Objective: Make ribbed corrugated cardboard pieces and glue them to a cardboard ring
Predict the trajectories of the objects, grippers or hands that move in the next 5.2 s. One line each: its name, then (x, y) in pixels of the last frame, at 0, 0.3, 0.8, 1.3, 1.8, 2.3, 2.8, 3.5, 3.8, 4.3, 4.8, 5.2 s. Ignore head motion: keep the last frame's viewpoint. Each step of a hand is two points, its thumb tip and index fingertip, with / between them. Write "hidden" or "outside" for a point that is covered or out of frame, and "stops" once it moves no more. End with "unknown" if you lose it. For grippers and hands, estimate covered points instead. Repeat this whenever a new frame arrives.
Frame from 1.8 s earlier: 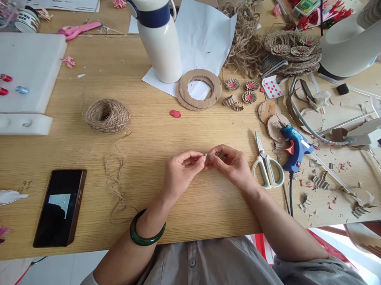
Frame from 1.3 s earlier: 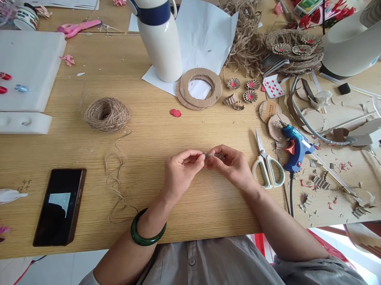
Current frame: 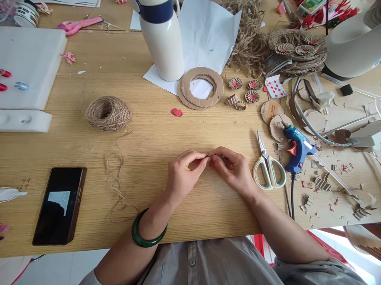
right hand: (212, 157)/(208, 160) (211, 157)/(209, 157) (211, 156)/(213, 161) (208, 157)/(214, 161) (208, 157)/(210, 158) (208, 159)/(209, 159) (211, 158)/(213, 155) (209, 158)/(210, 157) (210, 157)/(211, 159) (225, 144)/(225, 148) (210, 157)/(212, 157) (209, 158)/(211, 158)

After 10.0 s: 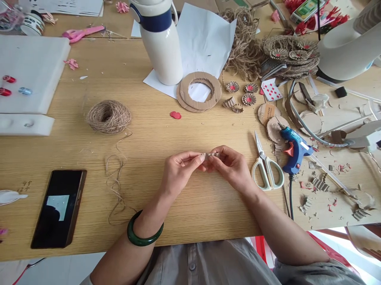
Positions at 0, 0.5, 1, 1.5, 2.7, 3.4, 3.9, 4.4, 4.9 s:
right hand: (207, 157)/(210, 158) (209, 156)/(208, 159) (208, 157)/(207, 159) (208, 158)/(206, 160) (213, 150)/(211, 161) (208, 157)/(208, 160) (207, 156)/(205, 159) (207, 158)/(202, 158) (207, 158)/(206, 156)

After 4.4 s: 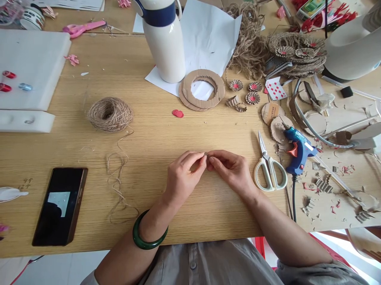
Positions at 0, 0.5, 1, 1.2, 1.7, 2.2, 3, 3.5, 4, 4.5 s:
left hand: (204, 157)/(208, 157) (206, 158)/(209, 158) (212, 158)/(215, 164) (215, 163)/(215, 165) (208, 155)/(212, 157) (210, 156)/(213, 156) (210, 158)/(211, 158) stops
right hand: (210, 158)/(204, 158) (210, 158)/(209, 156) (210, 158)/(212, 160) (212, 158)/(214, 162) (211, 156)/(213, 156) (211, 156)/(210, 160) (209, 157)/(210, 159) (209, 157)/(211, 157) (207, 159)/(210, 159) (212, 155)/(215, 156)

